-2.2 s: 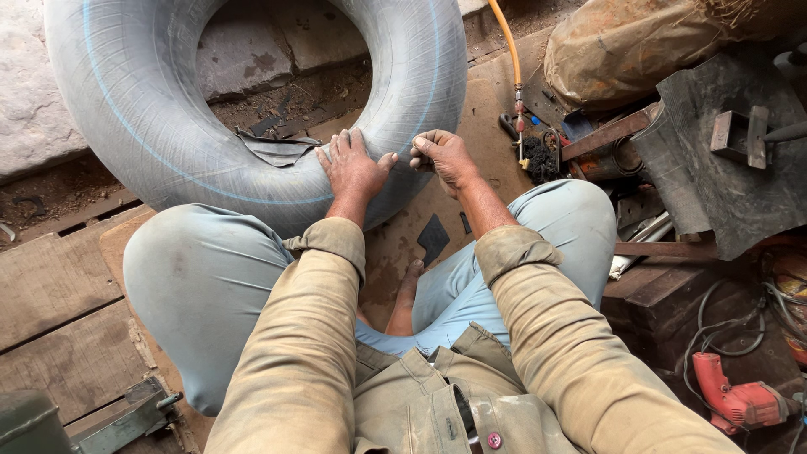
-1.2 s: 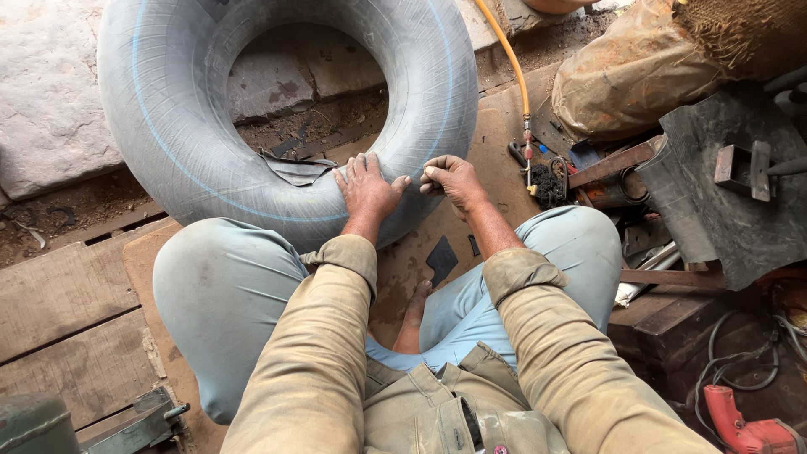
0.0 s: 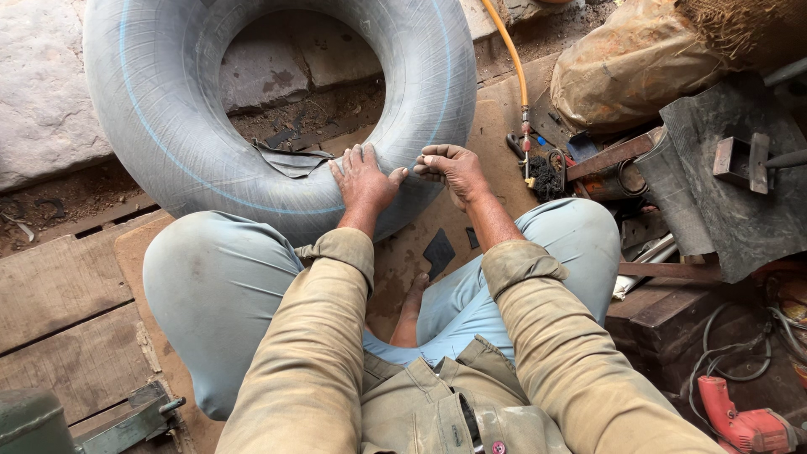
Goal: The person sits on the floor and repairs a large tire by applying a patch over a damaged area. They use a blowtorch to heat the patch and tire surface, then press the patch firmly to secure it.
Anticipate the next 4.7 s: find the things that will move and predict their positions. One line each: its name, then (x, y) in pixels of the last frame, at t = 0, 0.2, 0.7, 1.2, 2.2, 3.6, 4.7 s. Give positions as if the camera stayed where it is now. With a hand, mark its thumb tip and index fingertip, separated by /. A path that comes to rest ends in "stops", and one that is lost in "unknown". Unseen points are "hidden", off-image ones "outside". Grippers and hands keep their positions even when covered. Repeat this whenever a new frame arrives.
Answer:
large gray inner tube: (212, 149) (212, 150) (213, 151) (215, 150) (214, 161) (215, 175) (219, 168)
left hand: (404, 172)/(365, 145) (405, 172)/(366, 145) (406, 173)/(366, 145) (406, 174)/(372, 141) (405, 177)/(396, 159) (402, 176)/(393, 159) (407, 173)/(384, 153)

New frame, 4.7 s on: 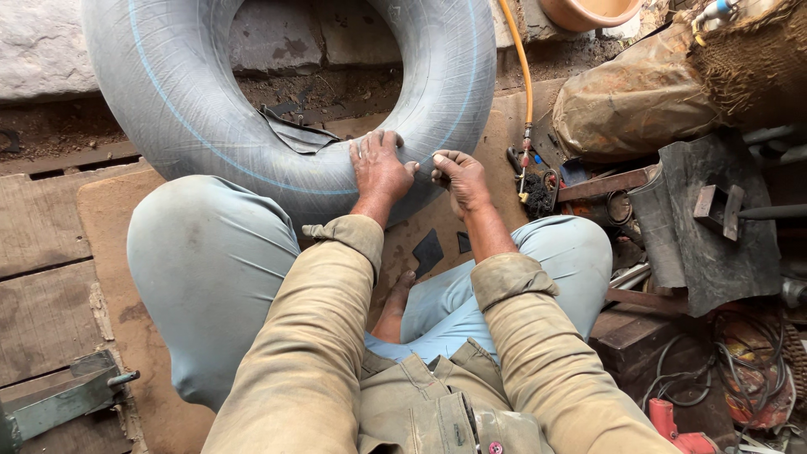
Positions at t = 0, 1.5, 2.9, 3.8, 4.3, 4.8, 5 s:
large gray inner tube: (222, 124) (228, 137) (230, 135) (232, 136) (229, 139) stops
small wooden stick: (434, 158) (418, 174) hidden (417, 173) stops
left hand: (417, 166)/(398, 142) (411, 164)/(399, 142) (392, 161)/(396, 148) (390, 162)/(394, 147) stops
right hand: (436, 159)/(437, 156) (422, 172)/(425, 173) (417, 171)/(421, 170) (422, 171)/(424, 171) (416, 176)/(421, 179) (412, 172)/(416, 175) (418, 176)/(418, 175)

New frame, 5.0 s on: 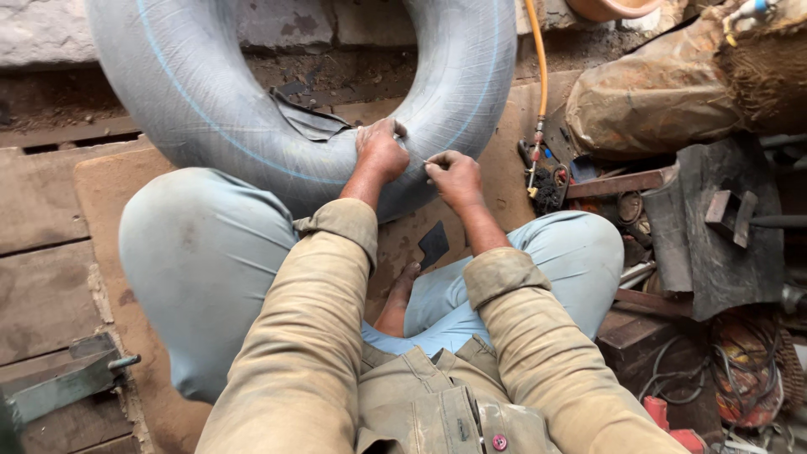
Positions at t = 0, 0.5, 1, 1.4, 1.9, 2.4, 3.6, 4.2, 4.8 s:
large gray inner tube: (235, 113) (238, 108) (240, 108) (240, 106) (238, 106) (236, 102) (256, 102) (263, 80) (268, 84)
dark folded rubber piece: (310, 120) (310, 120) (310, 120) (310, 120) (310, 120) (310, 120) (310, 120) (343, 116) (344, 107)
left hand: (398, 148)/(405, 133) (398, 149)/(405, 132) (399, 149)/(405, 132) (399, 148)/(405, 133) (398, 150)/(404, 133) (399, 150)/(404, 133) (342, 87)/(338, 78) (309, 103)/(291, 90) (324, 102)/(310, 84)
right hand: (430, 164)/(430, 163) (426, 163)/(433, 166) (425, 159)/(430, 161) (428, 164)/(433, 162) (425, 162)/(433, 164) (420, 162)/(425, 160) (432, 146)/(441, 151) (411, 152)/(428, 166) (413, 157)/(428, 167)

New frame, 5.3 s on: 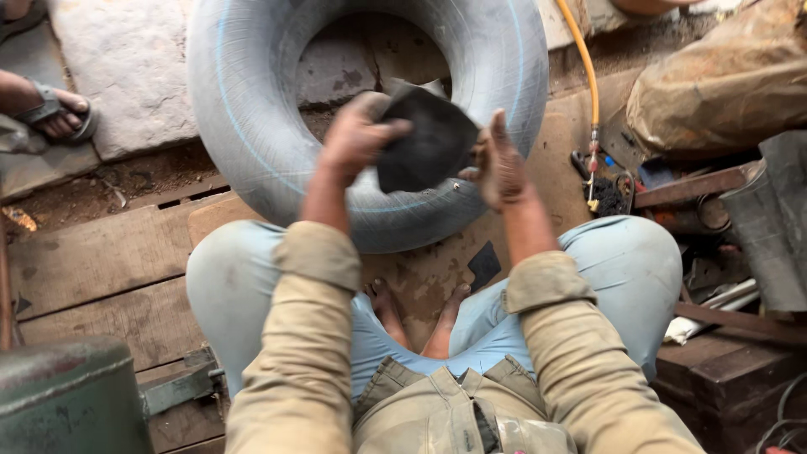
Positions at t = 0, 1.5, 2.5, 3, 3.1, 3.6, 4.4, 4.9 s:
large gray inner tube: (288, 154) (295, 127) (297, 120) (295, 136) (292, 137) (297, 138) (275, 147) (313, 115)
dark folded rubber piece: (426, 139) (559, 201) stops
small wooden stick: (455, 185) (487, 173) (492, 172) (481, 177) (478, 178) (466, 183) (471, 177) (471, 177)
left hand: (407, 123)/(402, 104) (460, 178)/(466, 175) (460, 178)/(469, 172) (420, 160)/(426, 137) (419, 158)/(423, 136) (419, 155)/(417, 133) (485, 163)/(433, 135) (491, 148)/(441, 134)
right hand: (491, 125)/(471, 142) (492, 173)/(493, 172) (495, 172)/(495, 172) (460, 182)/(465, 182) (461, 182)/(466, 184) (466, 181)/(468, 183) (530, 176)/(506, 183) (575, 138)/(598, 133)

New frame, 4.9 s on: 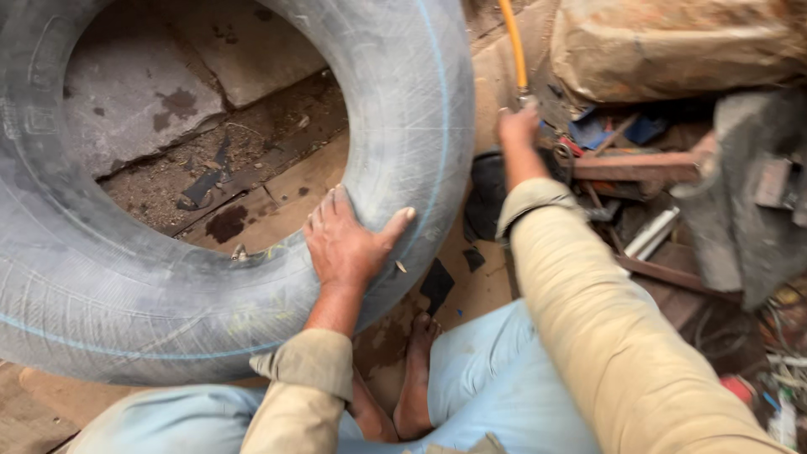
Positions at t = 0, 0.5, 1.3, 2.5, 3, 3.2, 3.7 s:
large gray inner tube: (88, 259) (79, 288) (120, 316) stops
orange air hose with metal nozzle: (523, 98) (530, 78) (191, 250) (174, 195) (187, 200) (187, 206) (190, 198)
left hand: (409, 212)/(333, 184) (392, 210)/(318, 183) (198, 237)/(217, 234) (217, 217)/(228, 222) stops
right hand: (504, 109)/(529, 99) (517, 76)/(518, 73) (171, 190)/(184, 154) (161, 140)/(180, 115) (167, 137)/(186, 117) (174, 140)/(188, 122) (172, 134)/(187, 119)

